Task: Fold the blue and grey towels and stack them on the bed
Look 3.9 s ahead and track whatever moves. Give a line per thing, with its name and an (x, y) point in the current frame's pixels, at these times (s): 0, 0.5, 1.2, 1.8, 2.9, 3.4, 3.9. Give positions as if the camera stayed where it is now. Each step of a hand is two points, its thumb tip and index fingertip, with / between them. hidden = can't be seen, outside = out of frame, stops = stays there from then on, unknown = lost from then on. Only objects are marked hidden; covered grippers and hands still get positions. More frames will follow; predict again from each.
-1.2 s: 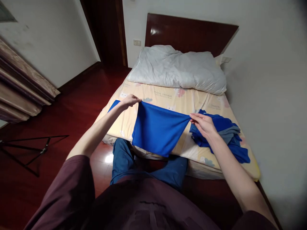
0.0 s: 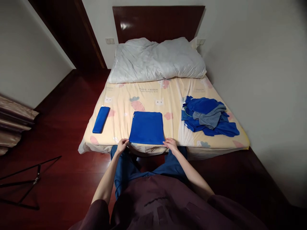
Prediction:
blue towel: (147, 128) (147, 128) (147, 130) (148, 130) (148, 126) (147, 123) (146, 121)
left hand: (129, 139)/(129, 141) (130, 140)/(128, 143) (134, 116)/(135, 117) (136, 111)/(136, 112) (136, 108)/(134, 108) (135, 108)/(135, 105) (142, 119)/(141, 114)

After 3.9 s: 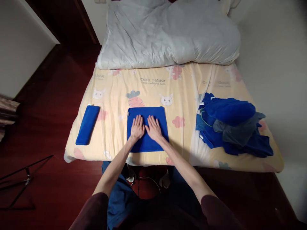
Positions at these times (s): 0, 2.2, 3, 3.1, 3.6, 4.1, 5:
blue towel: (147, 129) (147, 141) (149, 143) (148, 142) (149, 143) (149, 143) (149, 147)
left hand: (142, 125)/(141, 117) (126, 163)/(128, 155) (123, 161)/(128, 156) (124, 160)/(128, 156) (126, 155)/(127, 155) (126, 155)/(126, 156) (135, 165)/(138, 156)

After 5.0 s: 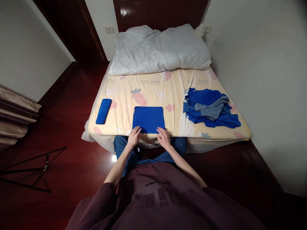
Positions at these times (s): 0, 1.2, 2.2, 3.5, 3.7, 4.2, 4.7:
left hand: (139, 133)/(141, 129) (136, 131)/(139, 126) (133, 130)/(133, 129) (141, 136)/(143, 130) (142, 135)/(143, 127) (138, 130)/(142, 125) (136, 132)/(140, 128)
right hand: (159, 134)/(156, 129) (162, 132)/(158, 126) (165, 131)/(164, 131) (157, 136)/(154, 130) (156, 134)/(154, 128) (159, 131)/(155, 124) (164, 132)/(161, 127)

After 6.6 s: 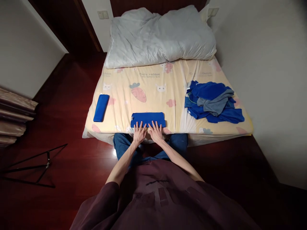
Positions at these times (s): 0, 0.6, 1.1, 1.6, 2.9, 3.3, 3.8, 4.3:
left hand: (146, 132)/(146, 124) (137, 128)/(138, 121) (134, 125)/(137, 120) (132, 129)/(133, 125) (146, 131)/(147, 123) (138, 128)/(136, 120) (138, 134)/(137, 131) (136, 122)/(134, 125)
right hand: (150, 131)/(148, 124) (160, 127)/(158, 121) (164, 126)/(161, 120) (166, 129)/(164, 125) (147, 129)/(145, 122) (157, 128)/(157, 121) (164, 124)/(161, 119) (162, 127)/(159, 122)

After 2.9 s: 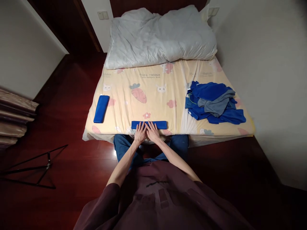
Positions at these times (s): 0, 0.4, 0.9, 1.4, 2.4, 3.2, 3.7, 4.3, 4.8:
blue towel: (149, 125) (148, 125) (149, 125) (148, 124) (135, 107) (121, 110) (120, 107) (118, 104) (119, 99)
left hand: (146, 132)/(148, 124) (138, 129)/(136, 121) (138, 135)/(137, 132) (137, 123)/(135, 126) (132, 98)/(130, 97) (114, 102)/(114, 100) (111, 108)/(102, 98) (125, 140)/(127, 141) (126, 108)/(124, 105)
right hand: (148, 130)/(145, 123) (157, 129)/(157, 121) (164, 125)/(161, 120) (163, 128)/(159, 123) (136, 120)/(138, 116) (123, 121)/(126, 118) (126, 124)/(129, 114) (165, 138)/(168, 137) (177, 142)/(177, 142)

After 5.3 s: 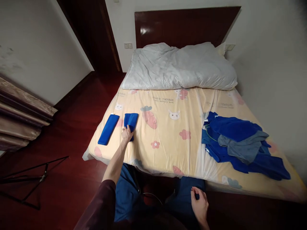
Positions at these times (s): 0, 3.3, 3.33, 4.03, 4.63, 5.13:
blue towel: (130, 125) (114, 130) stops
blue towel: (234, 128) (172, 142) (166, 147) (153, 173) (131, 213) (146, 193)
right hand: (192, 189)/(192, 188) (175, 173)/(172, 171) (168, 177)/(165, 175) (138, 208)/(140, 207) (159, 194)/(153, 191) (224, 196)/(215, 188)

